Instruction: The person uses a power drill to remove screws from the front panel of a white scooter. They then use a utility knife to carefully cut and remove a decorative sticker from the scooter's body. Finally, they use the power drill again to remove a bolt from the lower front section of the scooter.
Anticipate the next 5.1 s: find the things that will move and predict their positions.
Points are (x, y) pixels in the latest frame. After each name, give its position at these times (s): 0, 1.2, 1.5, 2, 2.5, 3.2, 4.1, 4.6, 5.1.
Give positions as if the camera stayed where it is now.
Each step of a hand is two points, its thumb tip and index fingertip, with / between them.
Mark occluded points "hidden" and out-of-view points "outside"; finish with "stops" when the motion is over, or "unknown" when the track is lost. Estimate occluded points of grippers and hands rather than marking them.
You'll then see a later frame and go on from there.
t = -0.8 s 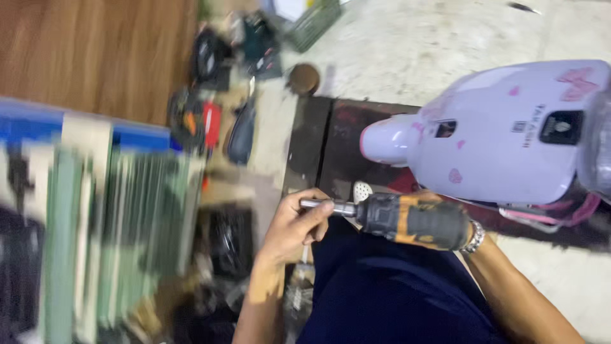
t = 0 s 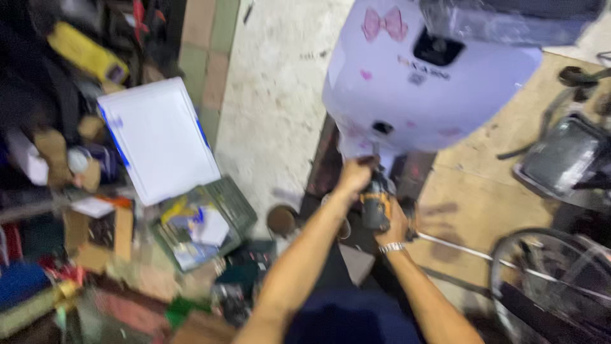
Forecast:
black and orange cordless drill: (376, 203) (355, 191) (355, 196) (357, 198) (408, 226) (482, 160) stops
white scooter front panel with pink stickers: (415, 81) (415, 81) (415, 81) (415, 81) (415, 81) (415, 81) (415, 81) (407, 110) (402, 107)
left hand: (377, 163)/(379, 164) (369, 153)/(374, 155) (371, 150)/(371, 145) (368, 144)/(366, 144) (367, 164)/(367, 176) (394, 94)/(396, 96) (442, 188)/(436, 188) (350, 53)/(336, 36) (345, 18)/(343, 44)
right hand: (370, 212)/(382, 200) (350, 193)/(359, 188) (352, 195)/(365, 188) (359, 204)/(372, 192) (396, 231)/(421, 217) (475, 154)/(475, 155) (497, 146)/(501, 139) (496, 92)/(516, 96) (522, 75)/(504, 92)

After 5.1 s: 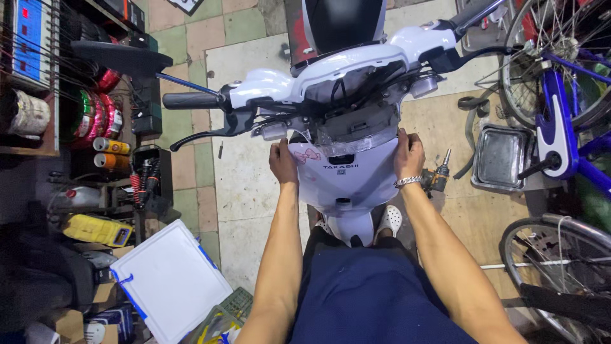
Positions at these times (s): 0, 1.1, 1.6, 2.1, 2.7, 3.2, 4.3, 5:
white scooter front panel with pink stickers: (346, 174) (350, 193) (348, 199) (345, 192) (335, 196) (330, 204) (323, 217) hidden
left hand: (282, 138)/(287, 152) (284, 169)/(298, 176) (284, 185)/(297, 196) (268, 159)/(273, 155) (271, 163)/(275, 160) (258, 187)/(260, 185) (243, 234)/(248, 236) (344, 212)/(344, 209)
right hand: (403, 129)/(403, 141) (414, 161)/(408, 166) (412, 171)/(404, 174) (393, 187)/(375, 190) (381, 202)/(364, 197) (378, 201)/(363, 198) (392, 191)/(374, 190) (370, 202)/(359, 198)

